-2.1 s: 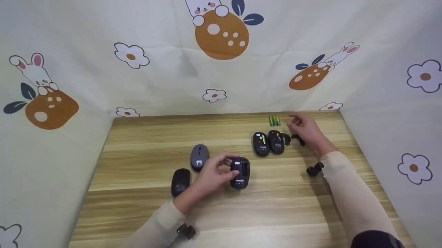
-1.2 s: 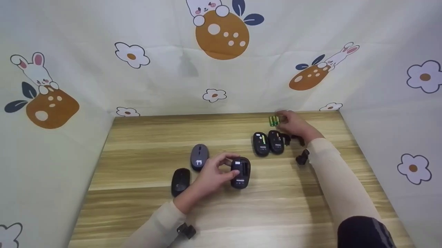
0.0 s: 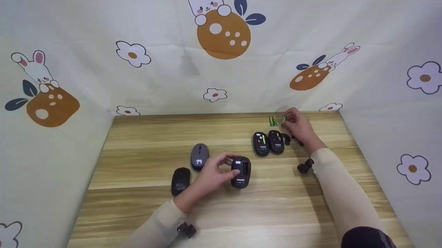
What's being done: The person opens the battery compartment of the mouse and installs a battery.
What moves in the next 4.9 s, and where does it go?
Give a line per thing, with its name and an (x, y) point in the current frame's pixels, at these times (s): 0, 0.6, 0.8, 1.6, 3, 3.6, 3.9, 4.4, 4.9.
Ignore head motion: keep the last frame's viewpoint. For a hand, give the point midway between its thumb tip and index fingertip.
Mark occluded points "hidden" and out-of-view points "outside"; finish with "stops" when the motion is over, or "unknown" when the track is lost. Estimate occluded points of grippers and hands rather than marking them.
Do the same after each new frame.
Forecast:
dark wireless mouse: (241, 172) (241, 172) (241, 171) (241, 171) (241, 171) (242, 171) (241, 170) (241, 166) (242, 162)
green AA battery: (284, 119) (278, 123) (274, 127) (257, 145) (245, 167) (246, 166) (246, 163) (245, 162) (246, 157)
right hand: (280, 121) (275, 125) (270, 129) (254, 147) (241, 163) (242, 163) (239, 162) (239, 168) (240, 164)

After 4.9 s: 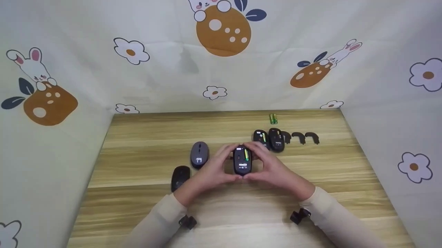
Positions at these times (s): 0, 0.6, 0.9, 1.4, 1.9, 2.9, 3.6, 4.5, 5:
dark wireless mouse: (242, 161) (244, 153) (245, 148) (247, 143) stops
green AA battery: (247, 155) (247, 147) (249, 143) stops
left hand: (237, 163) (239, 154) (241, 149) (244, 145) (244, 146) (243, 148) (243, 146) (223, 147) (206, 151)
right hand: (240, 162) (243, 155) (245, 150) (247, 144) (246, 144) (245, 147) (245, 146) (231, 149) (216, 153)

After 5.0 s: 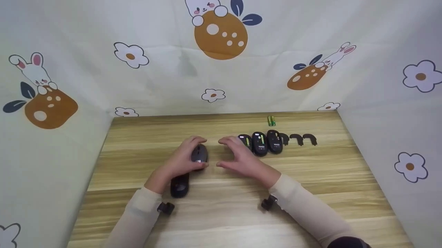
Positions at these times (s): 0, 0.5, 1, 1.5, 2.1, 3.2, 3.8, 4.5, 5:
grey wireless mouse: (200, 156) (199, 157) (198, 158) (200, 159) (211, 157) (230, 161) (231, 161) stops
left hand: (204, 154) (195, 156) (194, 159) (197, 160) (208, 158) (226, 162) stops
right hand: (215, 155) (202, 159) (198, 159) (199, 160) (210, 159) (229, 162) stops

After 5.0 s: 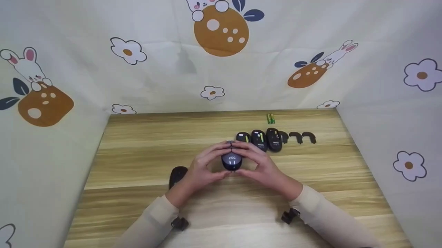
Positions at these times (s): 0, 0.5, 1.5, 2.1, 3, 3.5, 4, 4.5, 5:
grey wireless mouse: (231, 156) (232, 156) (232, 158) (231, 162) (232, 165) stops
black battery cover: hidden hidden (232, 152) (232, 153) (232, 155) (234, 153) (238, 145) (251, 142) (275, 137)
right hand: (231, 163) (232, 162) (232, 157) (231, 157) (230, 159) (232, 156) (237, 149) (251, 144) (273, 139)

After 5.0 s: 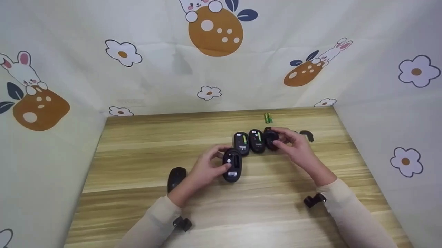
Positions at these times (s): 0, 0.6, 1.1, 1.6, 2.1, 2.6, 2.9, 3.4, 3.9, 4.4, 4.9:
black battery cover: (272, 136) (291, 132) (305, 130) (317, 129) (320, 130) stops
right hand: (270, 138) (291, 135) (305, 132) (317, 131) (321, 133) (320, 134) (319, 134) (319, 135) (320, 133) (310, 125) (288, 122)

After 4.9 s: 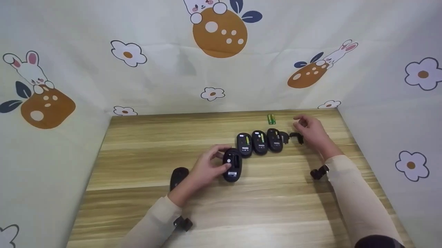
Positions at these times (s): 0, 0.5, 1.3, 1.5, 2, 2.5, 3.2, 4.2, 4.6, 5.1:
green AA battery: (274, 119) (274, 119) (274, 119) (275, 119) (278, 118) (281, 117) (268, 127) (242, 149) (239, 155) (239, 161)
right hand: (291, 123) (276, 119) (270, 120) (271, 121) (275, 119) (278, 117) (265, 129) (239, 151) (235, 156) (235, 159)

